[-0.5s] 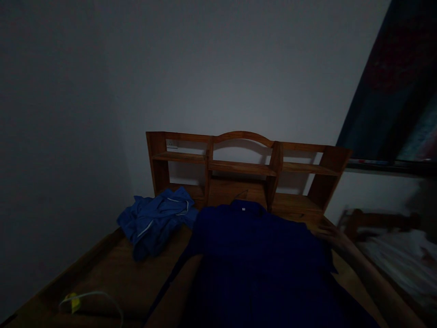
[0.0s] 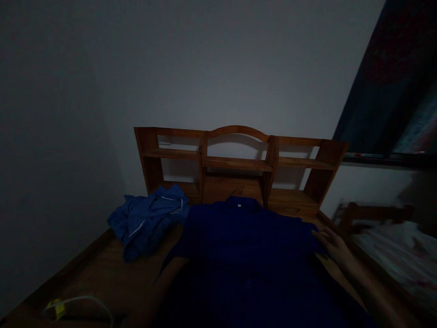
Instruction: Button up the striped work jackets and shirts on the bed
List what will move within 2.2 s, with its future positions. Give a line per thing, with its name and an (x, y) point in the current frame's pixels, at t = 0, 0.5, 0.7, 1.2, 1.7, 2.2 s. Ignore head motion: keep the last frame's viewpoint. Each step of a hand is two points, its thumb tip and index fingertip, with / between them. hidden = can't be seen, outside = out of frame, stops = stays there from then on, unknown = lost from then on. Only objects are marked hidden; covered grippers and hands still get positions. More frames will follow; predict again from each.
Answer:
right hand: (313, 232)/(310, 233) (307, 246)/(306, 236) (303, 243)/(305, 228) (286, 260)/(286, 240) (264, 241)/(261, 223) (268, 231)/(269, 220)

